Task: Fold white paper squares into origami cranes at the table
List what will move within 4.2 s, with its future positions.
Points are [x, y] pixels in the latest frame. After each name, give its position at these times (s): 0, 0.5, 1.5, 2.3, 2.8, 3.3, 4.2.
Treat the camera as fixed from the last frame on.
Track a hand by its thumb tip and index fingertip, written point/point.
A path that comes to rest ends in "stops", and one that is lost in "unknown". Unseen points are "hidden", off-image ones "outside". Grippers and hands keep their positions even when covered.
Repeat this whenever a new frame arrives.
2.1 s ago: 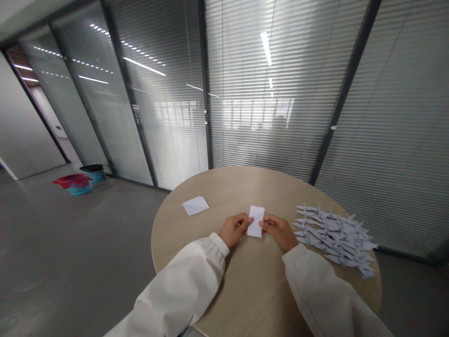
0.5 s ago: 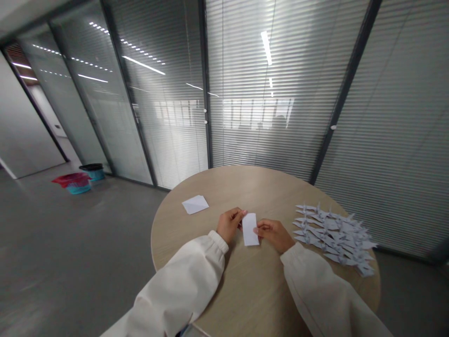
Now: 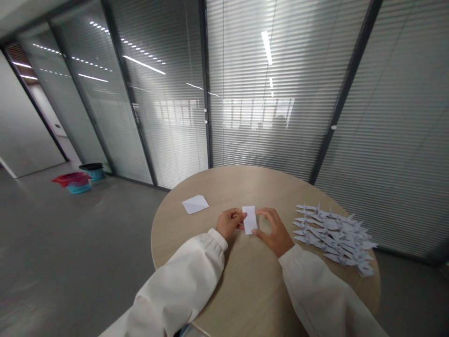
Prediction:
white origami paper: [250, 220] [252, 220] [257, 227] [258, 231] [258, 227] stops
left hand: [248, 214]/[246, 217] [251, 220]/[251, 221] [256, 228]/[256, 228] [258, 232]/[257, 233] [258, 230]/[255, 229] [253, 222]/[249, 225] [254, 220]/[254, 227]
right hand: [255, 230]/[257, 214] [257, 225]/[256, 225] [260, 223]/[259, 220] [258, 224]/[256, 224] [262, 221]/[259, 221] stops

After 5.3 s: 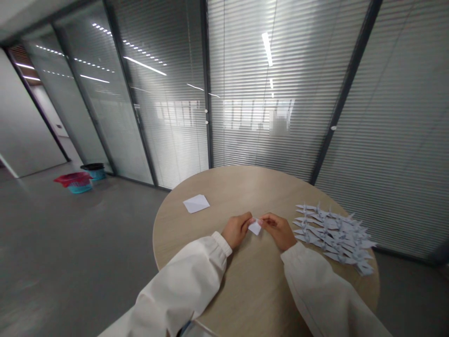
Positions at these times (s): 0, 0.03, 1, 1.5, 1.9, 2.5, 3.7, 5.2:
left hand: [254, 220]/[253, 229] [254, 220]/[253, 229] [251, 216]/[255, 218] [255, 219]/[261, 216] [253, 217]/[259, 215] [250, 218]/[255, 225] [251, 218]/[254, 213] [251, 215]/[256, 219]
right hand: [261, 221]/[259, 223] [261, 221]/[259, 222] [257, 225]/[255, 221] [255, 229]/[256, 224] [256, 226]/[257, 221] [264, 218]/[260, 221] [261, 221]/[258, 224] [264, 218]/[264, 218]

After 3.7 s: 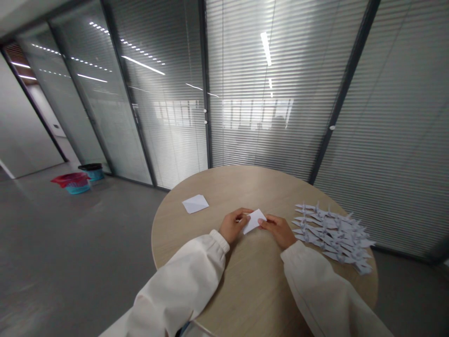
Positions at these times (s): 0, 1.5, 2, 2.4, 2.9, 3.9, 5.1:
white origami paper: [254, 220] [256, 220] [253, 223] [252, 223] [245, 226] [244, 225] [251, 231]
left hand: [250, 218]/[253, 213] [251, 215]/[255, 219] [250, 215]/[253, 222] [249, 214]/[253, 220] [244, 210]/[248, 218] [243, 209]/[248, 215] [252, 218]/[254, 218]
right hand: [260, 220]/[258, 224] [264, 218]/[263, 218] [262, 220]/[260, 211] [261, 221]/[257, 212] [259, 227]/[249, 222] [256, 230]/[247, 226] [255, 224]/[252, 226]

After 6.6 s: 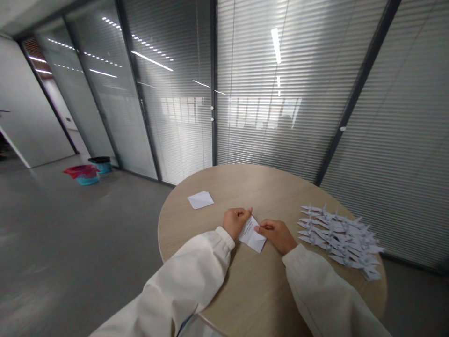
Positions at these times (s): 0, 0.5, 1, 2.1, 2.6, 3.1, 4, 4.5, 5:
white origami paper: [252, 234] [256, 233] [256, 231] [255, 230] [254, 225] [255, 228] [267, 226] [264, 231] [267, 230]
left hand: [252, 209]/[250, 222] [260, 215]/[255, 221] [262, 218]/[258, 220] [261, 219]/[257, 215] [258, 215]/[254, 210] [257, 211]/[255, 213] [261, 217]/[260, 220] [262, 220]/[261, 223] [262, 221]/[262, 227]
right hand: [256, 229]/[256, 231] [260, 226]/[259, 230] [260, 226]/[258, 231] [260, 226]/[258, 230] [263, 223]/[260, 227] [264, 222]/[261, 224] [269, 216]/[268, 218] [269, 217]/[267, 219] [274, 215]/[271, 218]

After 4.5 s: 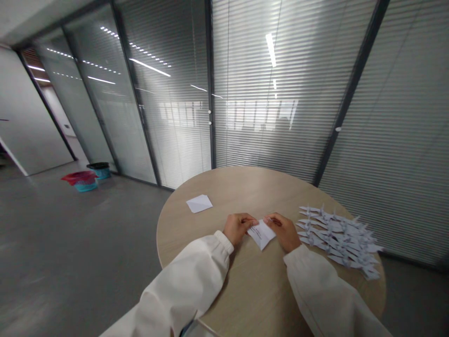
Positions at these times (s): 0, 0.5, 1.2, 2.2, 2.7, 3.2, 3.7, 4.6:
white origami paper: [261, 233] [265, 232] [254, 217] [258, 221] [257, 223] [257, 224] [263, 222] [261, 222]
left hand: [259, 222]/[258, 225] [259, 223]/[259, 229] [250, 213]/[249, 218] [258, 223]/[263, 225] [261, 230]/[263, 230] [261, 229]/[263, 233] [264, 237]/[264, 232] [251, 211]/[253, 216]
right hand: [266, 220]/[264, 222] [271, 217]/[269, 220] [266, 229]/[256, 223] [263, 222]/[264, 223] [263, 222]/[265, 222] [263, 222]/[266, 218] [264, 221]/[266, 213] [262, 223]/[261, 220]

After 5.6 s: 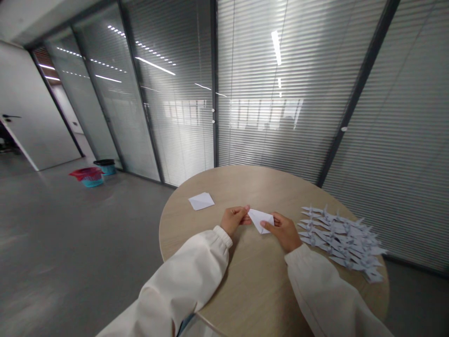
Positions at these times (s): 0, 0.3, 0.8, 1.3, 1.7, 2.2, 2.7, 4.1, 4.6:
left hand: [250, 207]/[253, 214] [253, 211]/[253, 215] [255, 212]/[253, 217] [248, 207]/[247, 218] [257, 215]/[257, 221] [254, 212]/[252, 220] [259, 218]/[258, 222] [261, 224]/[257, 230] [260, 222]/[256, 231]

